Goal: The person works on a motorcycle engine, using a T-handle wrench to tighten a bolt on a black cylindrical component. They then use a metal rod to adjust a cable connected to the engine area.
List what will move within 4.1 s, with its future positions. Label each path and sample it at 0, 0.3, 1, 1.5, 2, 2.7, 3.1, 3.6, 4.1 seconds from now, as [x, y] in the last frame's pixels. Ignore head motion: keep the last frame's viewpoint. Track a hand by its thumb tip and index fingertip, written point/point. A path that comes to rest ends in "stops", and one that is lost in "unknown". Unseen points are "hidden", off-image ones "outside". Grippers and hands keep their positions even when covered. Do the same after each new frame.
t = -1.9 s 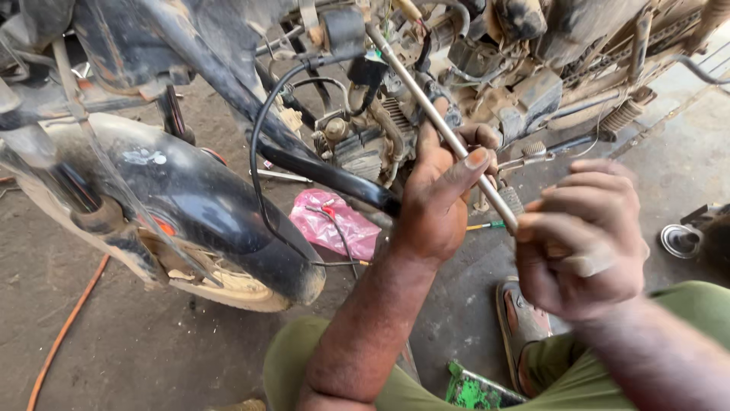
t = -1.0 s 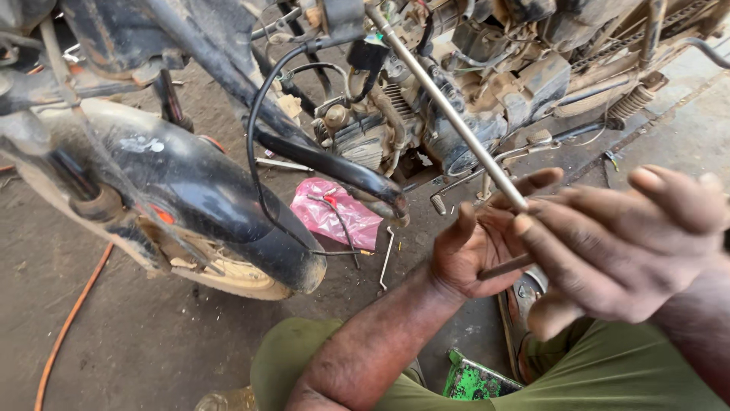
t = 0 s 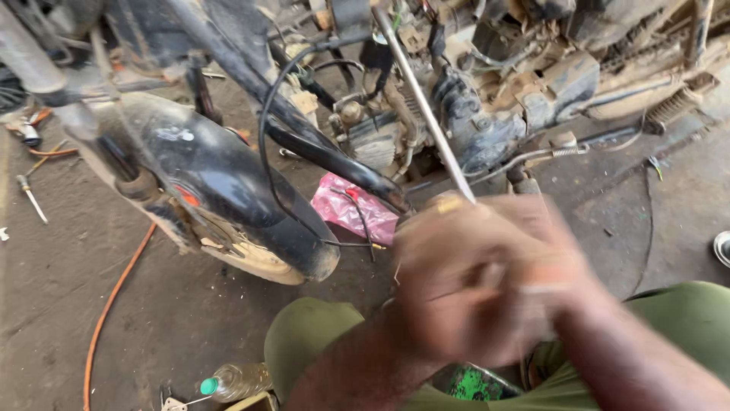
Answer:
metal T-handle wrench: [443, 148] [442, 162] [446, 169] [440, 175] [454, 158] [447, 171] [434, 176] [456, 166] [445, 170]
left hand: [576, 261]/[547, 248] [694, 205]/[647, 206] [365, 247]/[392, 261] [365, 265]/[384, 269] outside/[717, 191] [374, 233]/[396, 244] [453, 296]/[442, 268] [601, 266]/[574, 238] [371, 242]/[387, 256]
right hand: [469, 218]/[470, 236] [468, 201]/[433, 224] [546, 144]/[527, 153] [491, 216]/[505, 200] [435, 244]/[414, 278] [608, 222]/[589, 204] [441, 230]/[440, 231] [454, 230]/[422, 218] [600, 205]/[589, 184]

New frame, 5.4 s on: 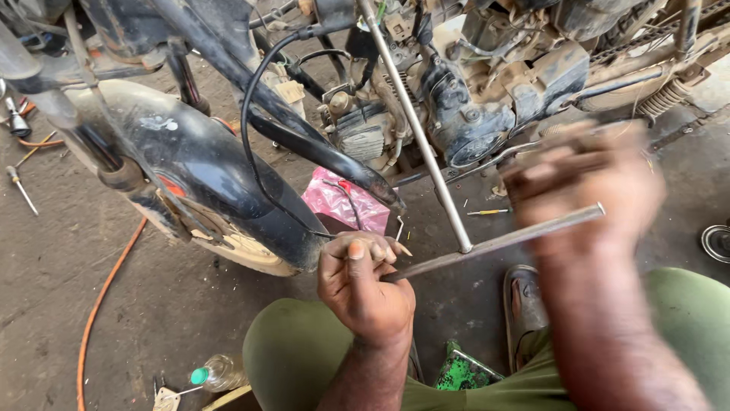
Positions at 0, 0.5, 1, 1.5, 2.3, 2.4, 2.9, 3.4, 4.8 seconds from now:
metal T-handle wrench: [431, 162] [428, 162] [420, 137] [431, 147] [429, 143] [406, 101] [425, 167] [421, 168] [415, 187]
left hand: [358, 247]/[367, 245] [500, 301]/[475, 265] [640, 186]/[594, 173] [662, 198]/[602, 180] [680, 198]/[573, 173] [589, 136]/[520, 119] [437, 117]/[395, 80] [424, 108]/[400, 63] [390, 191]/[426, 158]
right hand: [618, 110]/[582, 124] [455, 218]/[450, 209] [450, 195]/[418, 225] [463, 176]/[421, 221] [450, 186]/[404, 198] [467, 189]/[420, 195] [426, 225]/[407, 212] [438, 235]/[439, 210] [438, 293]/[414, 240]

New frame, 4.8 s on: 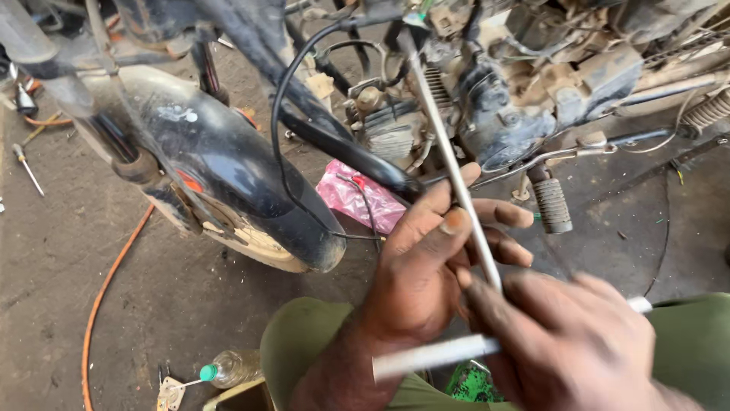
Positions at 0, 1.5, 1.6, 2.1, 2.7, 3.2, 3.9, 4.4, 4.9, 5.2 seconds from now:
metal T-handle wrench: [465, 203] [432, 190] [427, 183] [441, 184] [399, 187] [393, 170] [378, 189] [375, 164] [586, 215] [613, 235]
black ignition cable: [278, 154] [278, 154] [278, 154] [278, 154] [278, 154] [278, 154] [278, 154] [278, 154] [288, 158] [247, 115]
left hand: [443, 209]/[475, 170] [449, 214]/[442, 142] [448, 215]/[441, 145] [323, 233]/[378, 171] [268, 314]/[395, 309] [354, 279]/[474, 288] [464, 299]/[544, 285] [392, 249]/[421, 222] [325, 205]/[316, 201] [275, 217]/[274, 216]
right hand: [483, 319]/[463, 262] [452, 300]/[438, 260] [449, 301]/[436, 260] [472, 304]/[459, 237] [445, 311]/[446, 291] [530, 233]/[543, 260] [455, 278]/[436, 288] [388, 289]/[398, 276] [652, 335]/[642, 340] [628, 287]/[631, 305]

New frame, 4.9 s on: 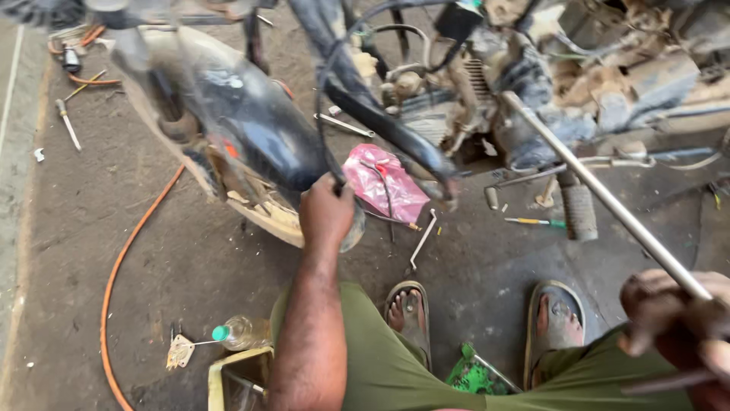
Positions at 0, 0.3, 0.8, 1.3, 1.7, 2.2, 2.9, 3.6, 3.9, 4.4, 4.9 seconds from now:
metal T-handle wrench: [622, 217] [644, 243] [640, 251] [627, 244] [627, 242] [617, 245] [615, 247] stops
black ignition cable: [322, 135] [288, 86] [337, 178] [346, 195] [311, 168] [314, 153] [347, 169] [326, 149] [304, 114] [343, 74] [380, 115]
left hand: [352, 185]/[342, 181] [303, 190]/[302, 189] [274, 142]/[257, 127] [322, 115]/[300, 130] [257, 67]/[263, 103] [261, 62]/[272, 101] [314, 100]/[315, 124] [322, 109]/[310, 111] [285, 58]/[271, 33] [316, 28]/[322, 5] [354, 27]/[362, 4]
right hand: [676, 340]/[663, 346] [653, 297]/[653, 315] [647, 290]/[644, 310] [633, 277]/[627, 297] [629, 274]/[621, 292] [621, 275]/[615, 292] [619, 278]/[615, 299] [614, 275]/[613, 300] [613, 271]/[612, 296] [615, 276]/[617, 304] [612, 278]/[614, 306]

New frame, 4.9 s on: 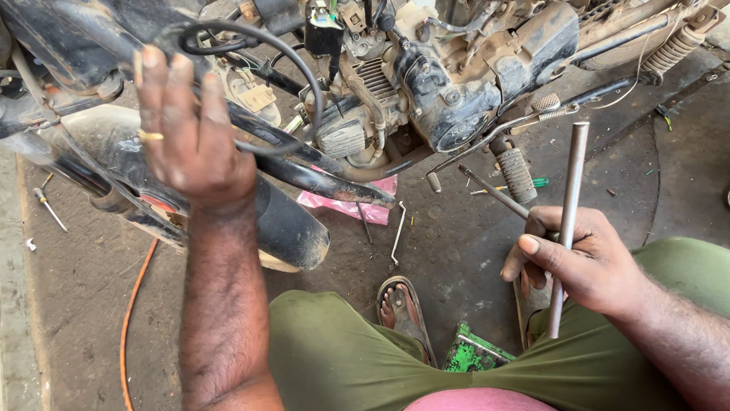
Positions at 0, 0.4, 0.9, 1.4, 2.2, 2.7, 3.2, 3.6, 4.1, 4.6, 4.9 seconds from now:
metal T-handle wrench: [525, 213] [524, 214] [526, 214] [522, 216] [518, 218] [518, 222] [516, 223] [513, 223] [507, 227] [504, 214] [455, 163]
black ignition cable: [262, 150] [244, 183] [252, 172] [293, 178] [233, 157] [250, 112] [214, 47] [185, 24] [209, 33] [174, 14] [179, 22]
left hand: [202, 82]/[205, 59] [178, 123]/[183, 91] [215, 121]/[187, 90] [260, 111]/[260, 100] [166, 95]/[165, 78] [151, 71]/[179, 63] [170, 29]/[188, 26] [178, 38]/[178, 41] [203, 44]/[195, 37] [179, 23]/[176, 12] [186, 33]/[176, 4]
right hand: [525, 240]/[537, 266] [526, 239]/[537, 263] [529, 241]/[540, 265] [523, 242]/[535, 266] [516, 246]/[526, 267] [516, 251]/[524, 271] [512, 256]/[521, 273] [506, 255]/[518, 273] [498, 255]/[513, 273] [503, 255]/[509, 259] [515, 232]/[495, 223]

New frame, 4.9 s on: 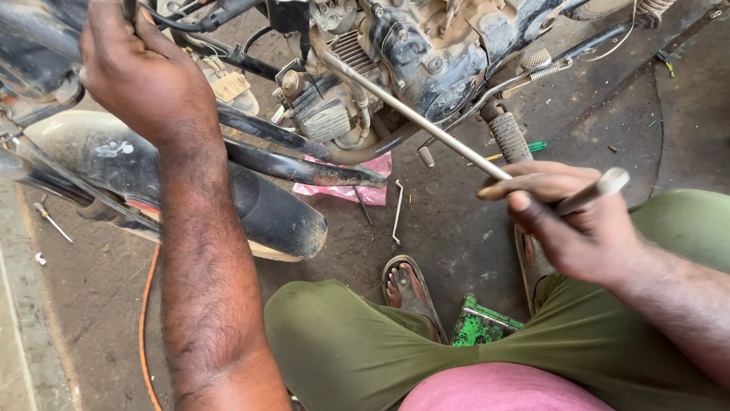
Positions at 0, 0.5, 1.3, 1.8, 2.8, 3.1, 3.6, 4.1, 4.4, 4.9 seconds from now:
metal T-handle wrench: [439, 134] [354, 92] [322, 79] [304, 71] [300, 68] [299, 66] [303, 60] [308, 69] [312, 75] [302, 79]
black ignition cable: [130, 11] [150, 22] [159, 30] [140, 52] [177, 43] [166, 42] [165, 40] [172, 50] [177, 61] [172, 57]
left hand: [140, 24]/outside [149, 32]/outside [159, 32]/[157, 16] [163, 41]/[157, 65] [185, 44]/[175, 50] [174, 48]/[168, 54] [174, 42]/[166, 44] [181, 50]/[177, 56] [185, 48]/[167, 56] [176, 51]/[176, 57]
right hand: [507, 200]/[486, 193] [390, 151]/[377, 143] [359, 132]/[352, 133] [335, 113]/[333, 114] [328, 105]/[327, 108] [332, 105]/[331, 108] [338, 97]/[336, 103] [341, 112]/[341, 124] [341, 107]/[340, 118] [331, 120]/[331, 132]

